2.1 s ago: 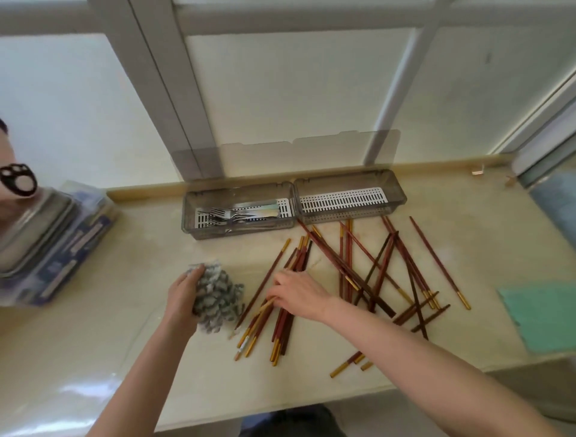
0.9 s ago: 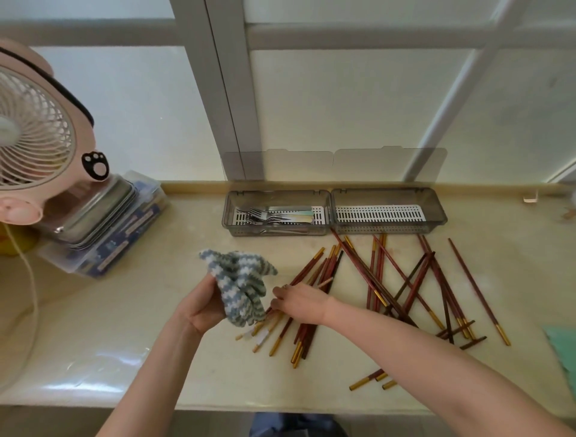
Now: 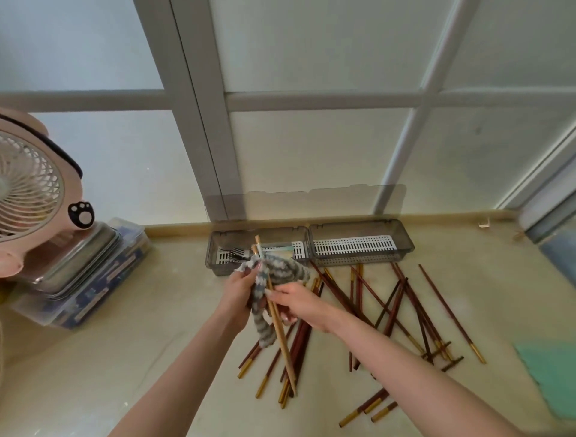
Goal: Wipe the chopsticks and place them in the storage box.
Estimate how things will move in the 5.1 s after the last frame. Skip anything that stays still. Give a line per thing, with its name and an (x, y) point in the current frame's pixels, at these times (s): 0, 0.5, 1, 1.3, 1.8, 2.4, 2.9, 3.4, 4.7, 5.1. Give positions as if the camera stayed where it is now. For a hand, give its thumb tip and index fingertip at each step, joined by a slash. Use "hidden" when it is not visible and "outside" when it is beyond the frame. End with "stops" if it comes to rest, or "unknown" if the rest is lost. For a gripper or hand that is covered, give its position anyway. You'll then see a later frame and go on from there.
grey-white striped cloth: (270, 284) (290, 265) (281, 265) (285, 308) (291, 319) (273, 294) (246, 290) (236, 300) (266, 282) (261, 281)
light wooden chopstick pair: (275, 315) (292, 307) (289, 310) (277, 313) (313, 266) (361, 232) (353, 240) stops
red gold-capped chopstick pair: (264, 342) (264, 342) (264, 342) (264, 342) (264, 342) (264, 342) (264, 342) (280, 313) (286, 288) (270, 270)
left hand: (262, 270)/(271, 269) (284, 247)/(285, 247) (275, 254)/(281, 260) (285, 278)/(280, 286) (303, 277)/(297, 295) (267, 278)/(272, 279) (235, 267)/(244, 270) (221, 272)/(233, 280) (268, 273)/(274, 269) (253, 264)/(250, 263)
right hand: (266, 294)/(269, 306) (285, 302)/(281, 321) (285, 295)/(278, 317) (295, 270)/(296, 284) (345, 234)/(346, 231) (398, 230)/(401, 234) (367, 229)/(366, 211) (279, 322)/(272, 322) (273, 295)/(281, 295) (271, 296)/(274, 305)

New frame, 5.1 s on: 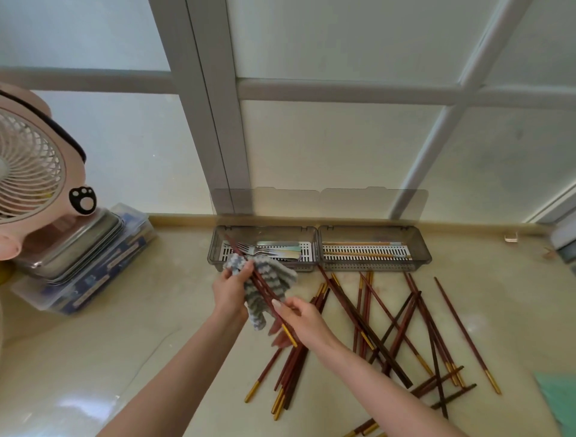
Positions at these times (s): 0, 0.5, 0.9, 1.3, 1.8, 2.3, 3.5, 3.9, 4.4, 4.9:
grey-white striped cloth: (263, 285) (279, 309) (273, 311) (233, 271) (274, 292) (235, 270) (317, 316) (297, 313) (294, 305) (267, 296)
red gold-capped chopstick pair: (265, 293) (272, 276) (265, 281) (270, 291) (269, 279) (273, 271) (344, 232) (362, 232) (364, 247) (366, 247)
left hand: (255, 266)/(252, 264) (271, 276)/(289, 284) (284, 293)/(283, 300) (235, 251)/(233, 256) (262, 272)/(262, 268) (234, 242)/(227, 249) (327, 293)/(322, 294) (302, 292)/(294, 301) (295, 282)/(294, 286) (254, 270)/(257, 273)
right hand: (272, 303)/(274, 312) (286, 295)/(278, 307) (282, 305)/(278, 321) (297, 318)/(292, 336) (291, 307)/(281, 319) (310, 290)/(300, 292) (332, 243)/(328, 243) (380, 233)/(372, 231) (363, 246)/(360, 243) (317, 299)/(308, 301)

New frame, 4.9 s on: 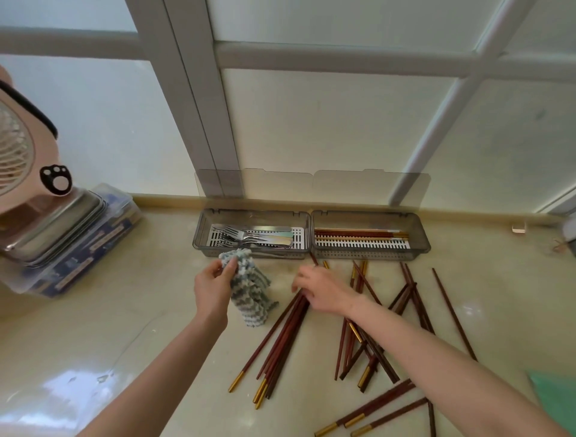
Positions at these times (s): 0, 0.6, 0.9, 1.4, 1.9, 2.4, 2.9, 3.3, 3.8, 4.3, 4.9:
grey-white striped cloth: (249, 287) (237, 300) (236, 302) (231, 304) (236, 303) (220, 290) (249, 289) (257, 315) (260, 312) (267, 325) (261, 314)
red gold-capped chopstick pair: (269, 335) (269, 335) (259, 339) (262, 343) (248, 344) (250, 276) (252, 313) (247, 321) (247, 332) (268, 311) (365, 240)
left hand: (236, 259)/(240, 262) (220, 270)/(225, 274) (220, 272)/(224, 278) (212, 274)/(218, 282) (218, 276)/(227, 279) (221, 275)/(232, 254) (262, 277)/(266, 259) (269, 281)/(268, 291) (277, 281)/(274, 283) (283, 303)/(275, 308) (268, 292)/(265, 300)
right hand: (305, 289)/(295, 291) (304, 300)/(291, 298) (260, 369)/(244, 341) (254, 365)/(251, 361) (254, 372)/(243, 369) (258, 232)/(261, 232) (260, 255)/(262, 257) (272, 252)/(267, 243) (268, 262)/(265, 258) (304, 252)/(302, 250) (408, 237)/(410, 235)

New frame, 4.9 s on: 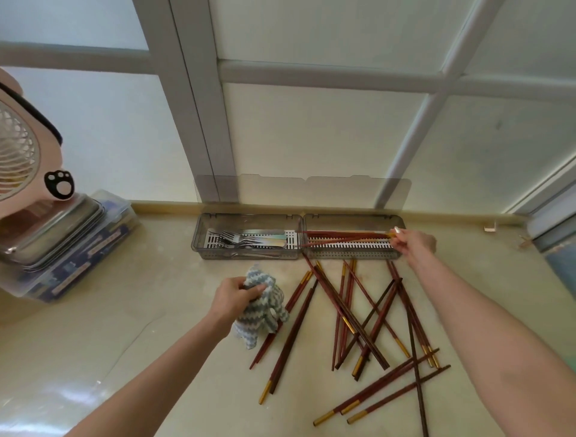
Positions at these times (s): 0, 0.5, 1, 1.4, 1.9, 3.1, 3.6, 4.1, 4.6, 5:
grey-white striped cloth: (261, 306) (268, 299) (275, 300) (272, 296) (255, 296) (246, 288) (263, 283) (254, 282) (231, 263) (260, 271)
red gold-capped chopstick pair: (283, 317) (283, 317) (283, 317) (283, 317) (283, 317) (280, 318) (288, 319) (285, 301) (269, 272) (244, 247)
left hand: (267, 286)/(264, 294) (271, 276)/(270, 281) (278, 274)/(278, 278) (270, 269)/(274, 273) (244, 272)/(247, 272) (248, 279)/(248, 263) (255, 264)/(269, 265) (256, 255)/(251, 258) (219, 241)/(215, 243) (263, 257)/(265, 260)
right hand: (393, 235)/(395, 234) (405, 230)/(407, 224) (405, 229)/(404, 227) (347, 246)/(341, 242) (330, 293)/(333, 291) (269, 315)/(268, 320) (269, 309)/(280, 331) (281, 328)/(280, 335) (306, 292)/(304, 291) (279, 289)/(282, 287)

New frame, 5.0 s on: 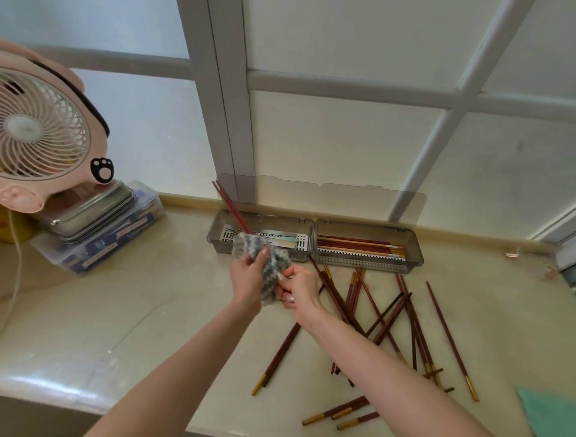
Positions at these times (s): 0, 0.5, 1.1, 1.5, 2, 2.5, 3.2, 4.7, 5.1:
grey-white striped cloth: (265, 264) (266, 283) (285, 292) (262, 281) (276, 303) (294, 300) (271, 291) (246, 312) (248, 317)
red gold-capped chopstick pair: (252, 239) (262, 258) (271, 259) (252, 247) (279, 240) (358, 193) (359, 243) stops
red gold-capped chopstick pair: (284, 347) (284, 347) (284, 347) (284, 347) (284, 347) (284, 347) (284, 347) (287, 344) (302, 340)
left hand: (270, 251)/(271, 254) (273, 260)/(275, 268) (278, 266)/(281, 272) (268, 250)/(268, 255) (289, 280)/(287, 281) (299, 280)/(298, 285) (267, 270)/(276, 271) (245, 287)/(253, 289) (246, 290)/(255, 291)
right hand: (282, 285)/(285, 282) (273, 299)/(283, 255) (299, 288)/(284, 279) (279, 288)/(281, 272) (292, 271)/(289, 257) (352, 207)/(350, 205) (342, 248)/(339, 247) (286, 339)/(293, 340) (294, 336)/(307, 324)

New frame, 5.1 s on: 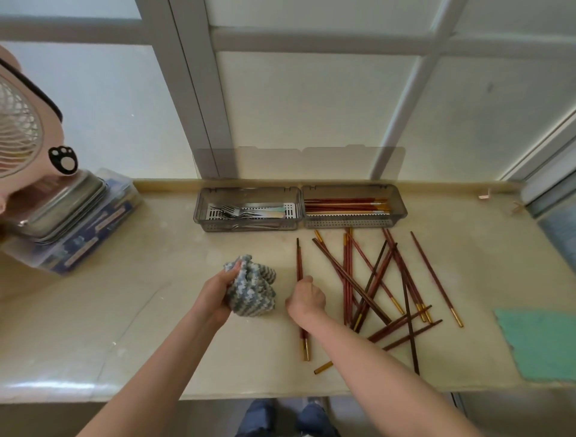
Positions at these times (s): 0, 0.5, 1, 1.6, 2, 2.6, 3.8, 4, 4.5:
grey-white striped cloth: (250, 287) (260, 291) (274, 261) (243, 240) (247, 238) (264, 252) (284, 279) (284, 280) (275, 275)
red gold-capped chopstick pair: (302, 302) (309, 284) (296, 308) (285, 263) (283, 259) (253, 231) (370, 157) (350, 168) (340, 204)
left hand: (244, 263)/(253, 262) (256, 269)/(265, 266) (272, 247)/(282, 247) (238, 217)/(243, 223) (235, 216)/(242, 221) (270, 237)/(267, 246) (290, 256)/(279, 271) (288, 251)/(282, 266) (277, 245)/(276, 258)
right hand: (295, 299)/(306, 286) (309, 275)/(310, 279) (285, 296)/(287, 296) (308, 281)/(298, 289) (308, 278)/(300, 288) (286, 277)/(287, 265) (360, 167)/(360, 166) (354, 175)/(351, 172) (359, 201)/(362, 185)

